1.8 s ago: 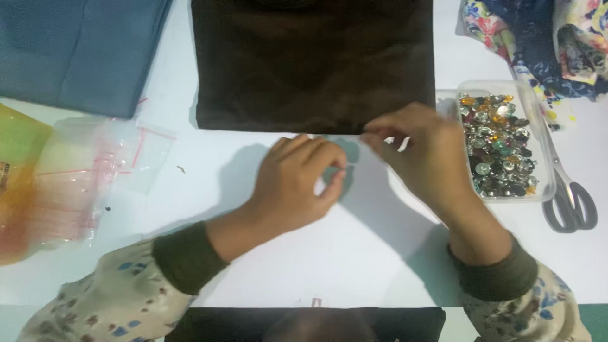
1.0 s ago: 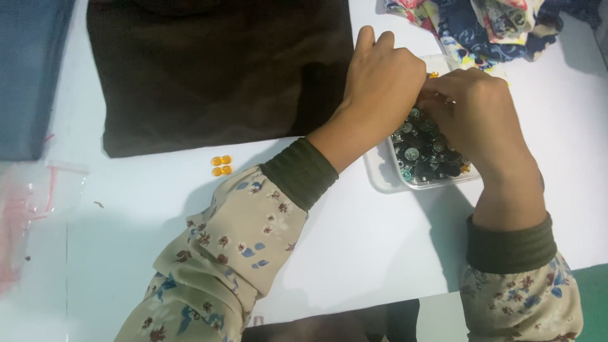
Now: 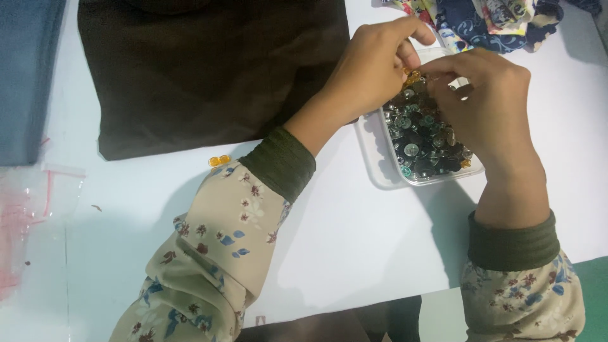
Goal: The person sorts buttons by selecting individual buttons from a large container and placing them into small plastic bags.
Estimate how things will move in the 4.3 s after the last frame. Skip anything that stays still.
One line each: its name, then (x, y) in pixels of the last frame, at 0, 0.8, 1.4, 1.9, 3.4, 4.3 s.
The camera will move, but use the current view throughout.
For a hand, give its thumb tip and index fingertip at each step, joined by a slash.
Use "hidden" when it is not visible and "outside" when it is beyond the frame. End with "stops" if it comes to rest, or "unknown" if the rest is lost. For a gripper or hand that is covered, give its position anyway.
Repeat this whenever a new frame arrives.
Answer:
left hand: (390, 69)/(429, 47) (209, 189)/(201, 182) (210, 190)/(197, 189) (209, 186)/(195, 189) (392, 84)/(404, 83) (402, 85)/(411, 81)
right hand: (436, 80)/(421, 68) (242, 178)/(234, 181) (218, 179)/(208, 183) (228, 182)/(213, 181) (426, 88)/(421, 88) (439, 95)/(430, 82)

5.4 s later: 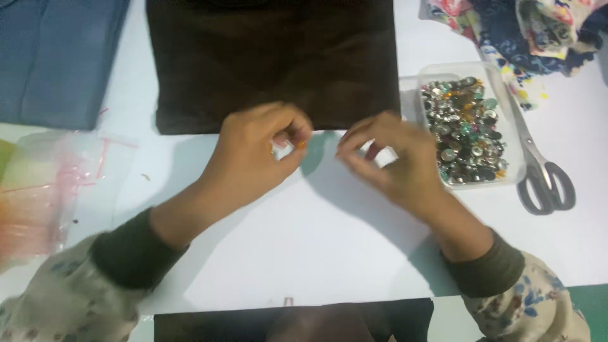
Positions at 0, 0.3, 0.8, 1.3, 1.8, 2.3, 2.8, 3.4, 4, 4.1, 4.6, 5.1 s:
small clear zip bag: hidden hidden hidden hidden hidden (57, 194) (54, 201) (131, 193) (209, 163) (213, 169) (207, 184) (205, 175)
orange button: (301, 144) hidden hidden hidden (257, 181) stops
left hand: (303, 144)/(303, 144) (253, 185)/(260, 183) (248, 182)/(253, 181) (245, 186)/(241, 190) (111, 237)/(107, 231) (27, 215)/outside (26, 192)/outside (96, 177)/(92, 166) (222, 151)/(199, 146) (224, 158)/(201, 152) (193, 172)/(184, 156) (201, 189)/(200, 142)
right hand: (336, 151)/(339, 154) (281, 184)/(278, 181) (273, 178)/(267, 175) (271, 177)/(271, 175) (141, 258)/(133, 260) (69, 192)/(11, 178) (34, 183)/(18, 183) (135, 164)/(131, 156) (219, 145)/(208, 139) (219, 148)/(210, 143) (203, 165)/(209, 155) (209, 161)/(211, 155)

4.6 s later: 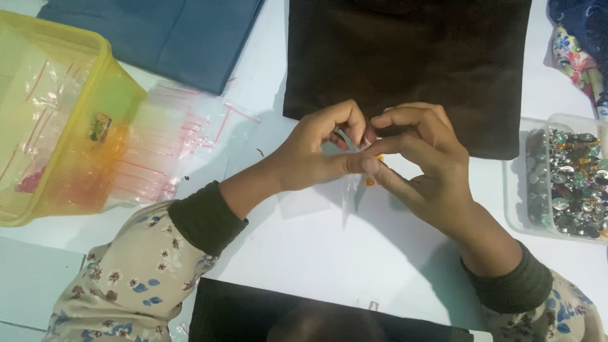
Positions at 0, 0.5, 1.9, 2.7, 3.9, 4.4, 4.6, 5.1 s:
small clear zip bag: (351, 176) (344, 166) (343, 163) (355, 166) (355, 162) (348, 156) (349, 156) (346, 151)
orange button: (381, 170) (381, 170) (381, 170) hidden hidden (386, 173) (397, 156) hidden
left hand: (375, 164)/(349, 145) (360, 181)/(359, 134) (358, 187)/(358, 142) (375, 195)/(372, 148) (372, 182)/(367, 138) (367, 174)/(358, 131) (370, 174)/(362, 131) (366, 164)/(357, 124)
right hand: (364, 158)/(368, 150) (364, 155)/(370, 150) (384, 192)/(384, 184) (382, 173)/(388, 152) (404, 149)/(404, 148) (385, 177)/(384, 175) (394, 156)/(397, 156) (382, 162)/(380, 155)

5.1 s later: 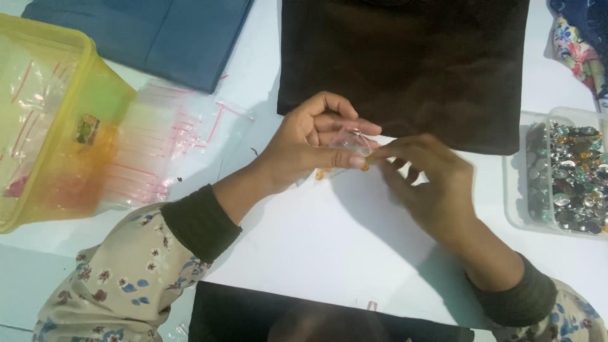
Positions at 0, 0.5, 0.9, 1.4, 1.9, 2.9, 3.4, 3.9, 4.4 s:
small clear zip bag: (340, 152) (339, 148) (350, 164) (341, 151) (350, 160) (343, 150) (350, 161) (339, 148) (343, 150)
orange button: (378, 148) (378, 148) hidden hidden hidden hidden hidden hidden (392, 147)
orange button: hidden (367, 153) hidden hidden hidden (393, 140) hidden hidden hidden
orange button: hidden hidden hidden (377, 159) (393, 156) hidden hidden hidden hidden
orange button: (365, 167) (373, 162) (380, 158) hidden hidden hidden hidden hidden hidden
left hand: (361, 165)/(351, 124) (356, 161)/(346, 117) (372, 186)/(368, 141) (358, 166)/(352, 119) (370, 180)/(366, 131) (364, 164)/(355, 117) (373, 178)/(370, 131) (353, 133)/(350, 103) (355, 136)/(357, 107)
right hand: (378, 162)/(376, 155) (368, 166)/(365, 162) (386, 163)/(389, 155) (372, 166)/(377, 151) (392, 154)/(397, 151) (393, 147)/(386, 132) (395, 152)/(405, 140) (365, 158)/(367, 150) (393, 143)/(400, 145)

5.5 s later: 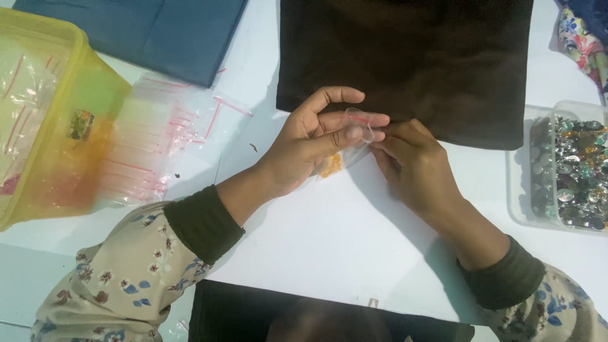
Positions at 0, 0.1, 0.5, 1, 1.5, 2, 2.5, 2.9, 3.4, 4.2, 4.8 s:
small clear zip bag: (345, 146) (346, 146) (356, 158) (356, 165) (369, 160) (357, 174) (184, 184) outside (101, 93) (139, 106) (146, 105)
left hand: (359, 133)/(362, 102) (358, 133)/(363, 103) (370, 146)/(379, 117) (362, 132)/(377, 113) (373, 144)/(374, 136) (361, 139)/(363, 144) (129, 163)/(156, 161) outside (45, 100)/(40, 130) (111, 124)/(128, 120) (129, 130)/(141, 130)
right hand: (374, 145)/(369, 141) (377, 145)/(372, 139) (414, 134)/(419, 128) (377, 162)/(381, 137) (390, 148)/(392, 141) (368, 140)/(371, 129) (220, 143)/(226, 140) outside (130, 77)/(96, 50) (183, 98)/(173, 117) (184, 82)/(193, 103)

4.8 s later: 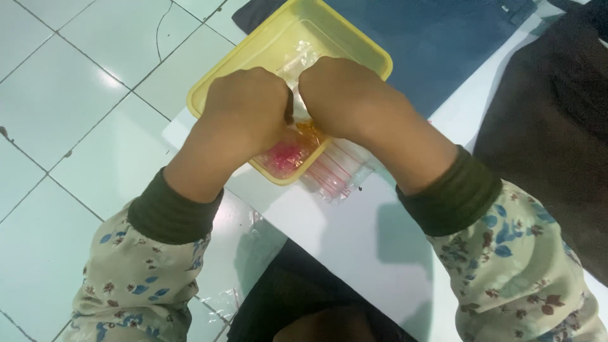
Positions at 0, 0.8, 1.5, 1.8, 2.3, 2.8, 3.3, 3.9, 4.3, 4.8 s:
left hand: (282, 126)/(285, 128) (379, 174)/(380, 168) (591, 227)/outside (581, 221)/(582, 230) (596, 224)/(593, 230) (598, 223)/(607, 232) (605, 223)/outside (606, 215)/outside (605, 212)/outside outside
right hand: (332, 103)/(330, 118) (407, 170)/(400, 162) outside outside outside outside outside outside outside (605, 267)/outside

